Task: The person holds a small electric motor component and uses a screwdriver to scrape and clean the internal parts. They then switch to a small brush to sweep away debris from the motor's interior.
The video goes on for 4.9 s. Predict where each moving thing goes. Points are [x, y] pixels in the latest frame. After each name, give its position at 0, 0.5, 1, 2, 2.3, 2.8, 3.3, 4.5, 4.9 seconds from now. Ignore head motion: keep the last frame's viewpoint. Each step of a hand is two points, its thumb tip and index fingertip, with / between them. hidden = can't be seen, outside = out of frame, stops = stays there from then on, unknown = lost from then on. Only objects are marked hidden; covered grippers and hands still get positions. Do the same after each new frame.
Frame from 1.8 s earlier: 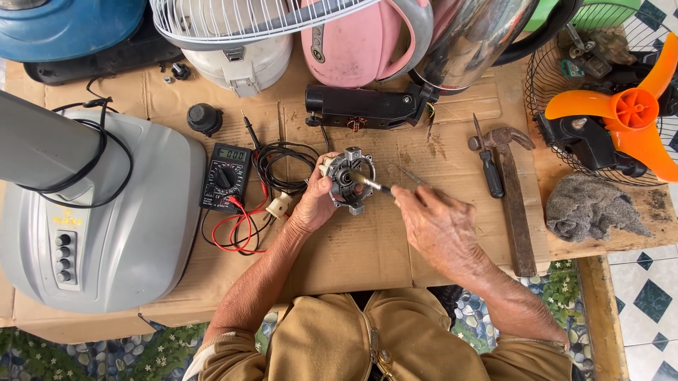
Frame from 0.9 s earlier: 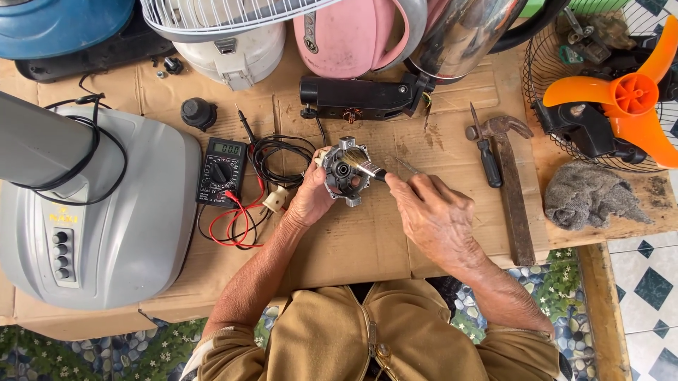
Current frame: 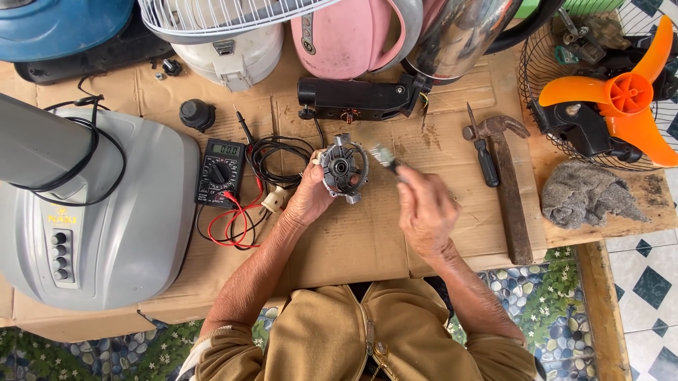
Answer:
small paintbrush with black and white handle: [397, 169] [379, 169] [375, 176] [371, 178] [379, 170] [380, 170] [386, 172] [370, 194] [399, 198]
right hand: [406, 182]/[400, 171] [387, 178]/[380, 170] [382, 184]/[377, 175] [381, 185]/[374, 174] [390, 183]/[380, 173] [402, 185]/[381, 170] [403, 186]/[388, 175] [385, 196]/[372, 188] [415, 201]/[400, 195]

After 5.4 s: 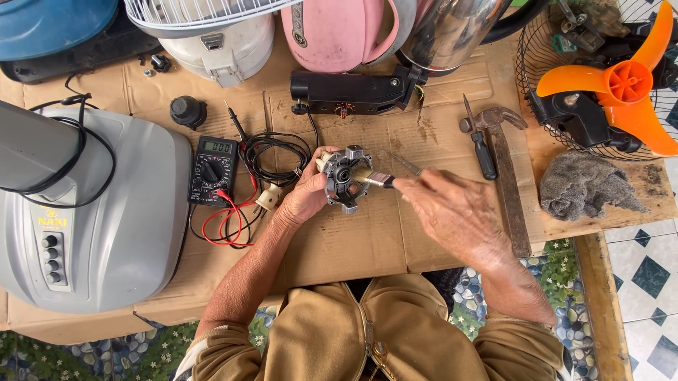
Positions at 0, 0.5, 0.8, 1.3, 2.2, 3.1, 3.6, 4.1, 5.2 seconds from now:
small paintbrush with black and white handle: [394, 183] [384, 195] [379, 170] [393, 181] [364, 180] [358, 191] [359, 181] [359, 201] [367, 205]
right hand: [409, 194]/[396, 183] [412, 205]/[397, 194] [399, 185]/[384, 172] [409, 197]/[396, 183] [379, 191]/[370, 184] [378, 202]/[360, 190] [380, 197]/[366, 180] [380, 216]/[361, 199] [389, 220]/[373, 207]

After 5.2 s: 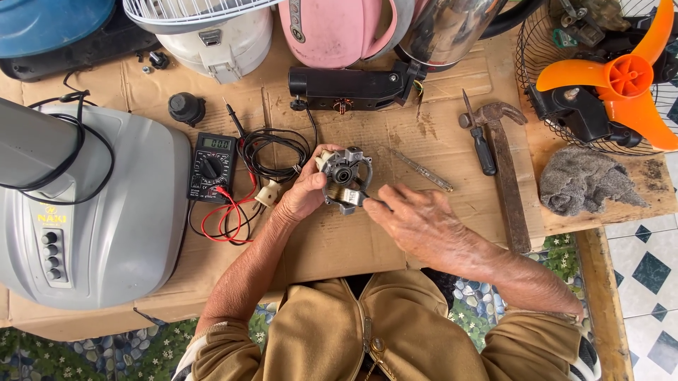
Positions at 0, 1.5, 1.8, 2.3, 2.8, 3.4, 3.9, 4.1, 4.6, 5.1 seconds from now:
metal fan motor housing with white gearbox: [344, 177] [337, 174] [338, 172] [335, 169] [339, 171] [337, 165] [336, 166] [335, 166] [330, 157] [336, 166]
small paintbrush with black and white handle: [367, 200] [381, 182] [383, 179] [379, 189] [379, 174] [367, 165] [365, 165] [372, 164] [364, 162] [357, 179]
left hand: [323, 175]/[344, 149] [318, 172]/[335, 145] [319, 170]/[335, 144] [314, 165]/[330, 143] [317, 163]/[331, 147] [316, 159]/[329, 146] [314, 159]/[325, 145] [314, 159]/[324, 146] [307, 154]/[322, 140] [311, 159]/[326, 145]
right hand: [388, 216]/[373, 203] [400, 202]/[385, 188] [399, 201]/[383, 184] [395, 204]/[380, 189] [389, 188]/[386, 185] [379, 182]/[375, 175] [383, 175]/[375, 163] [387, 168]/[376, 159] [376, 176]/[368, 163] [369, 189]/[360, 183]

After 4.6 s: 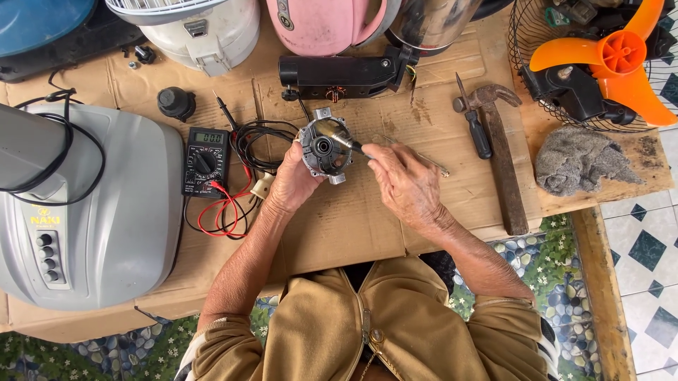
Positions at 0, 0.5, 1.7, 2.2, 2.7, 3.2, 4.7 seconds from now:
metal fan motor housing with white gearbox: [325, 146] [332, 154] [335, 158] [334, 159] [332, 139] [364, 111] [377, 97]
small paintbrush with black and white handle: [360, 148] [353, 166] [359, 187] [361, 182] [389, 175] [429, 147] [418, 137]
left hand: [302, 143]/[317, 129] [307, 148]/[321, 133] [316, 162]/[328, 131] [320, 172]/[329, 128] [334, 170]/[321, 100] [372, 141]/[360, 66] [389, 111]/[368, 73]
right hand: [373, 162]/[364, 149] [366, 176]/[357, 169] [376, 196]/[364, 188] [379, 194]/[373, 187] [408, 184]/[395, 177] [445, 160]/[436, 155] [437, 159]/[426, 144]

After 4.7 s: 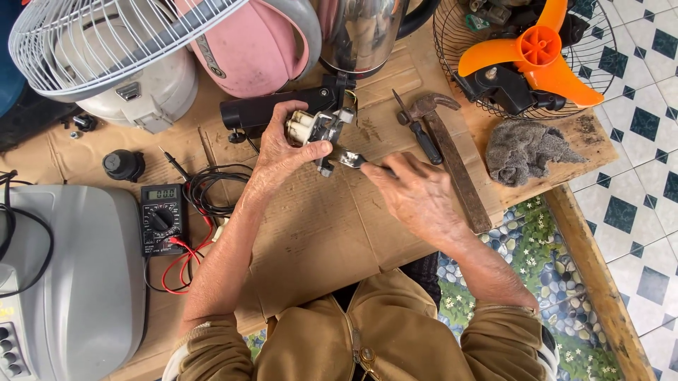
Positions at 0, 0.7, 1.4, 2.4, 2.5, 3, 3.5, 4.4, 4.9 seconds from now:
metal fan motor housing with white gearbox: [318, 131] [316, 154] [305, 169] [269, 124] [275, 116] [279, 122] [280, 127] [289, 131] [288, 126]
small paintbrush with black and white handle: [363, 163] [372, 141] [368, 166] [376, 164] [378, 155] [399, 159] [344, 163] stops
left hand: [331, 143]/[305, 109] [301, 150]/[303, 133] [273, 172]/[286, 159] [222, 104]/[276, 120] [225, 96]/[278, 113] [235, 101]/[271, 111] [243, 110]/[264, 98] [258, 107]/[268, 108] [250, 99]/[267, 114]
right hand: [386, 180]/[371, 169] [383, 157]/[377, 144] [373, 174]/[363, 167] [381, 180]/[379, 162] [386, 178]/[387, 156] [399, 183]/[402, 168] [352, 180]/[351, 179] [344, 171]/[338, 171] [346, 178]/[343, 176]

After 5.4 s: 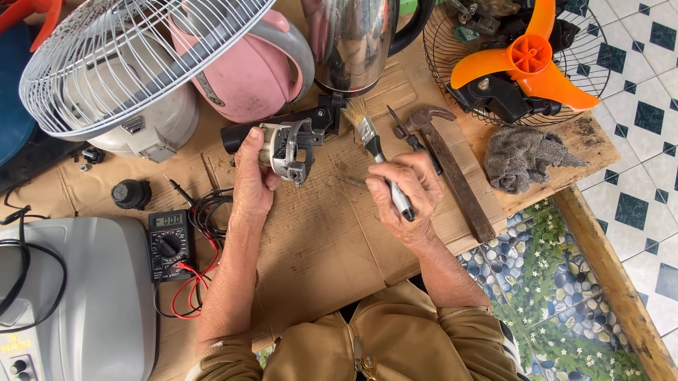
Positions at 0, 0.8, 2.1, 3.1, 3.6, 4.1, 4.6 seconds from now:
metal fan motor housing with white gearbox: [288, 150] [302, 158] [295, 159] [302, 164] [327, 186] [326, 211] [301, 212]
small paintbrush with black and white handle: [378, 156] [357, 187] [363, 173] [364, 184] [379, 204] [368, 197] [343, 198]
left hand: [258, 129]/[273, 142] [277, 138]/[292, 144] [270, 132]/[286, 134] [279, 136]/[294, 144] [316, 153]/[323, 162] [309, 180]/[323, 196] [292, 233]/[294, 177]
right hand: [369, 175]/[368, 172] [313, 185]/[310, 164] [376, 182]/[373, 180] [374, 192]/[372, 191] [352, 205]/[338, 187] [332, 198]/[326, 180] [305, 197]/[301, 181]

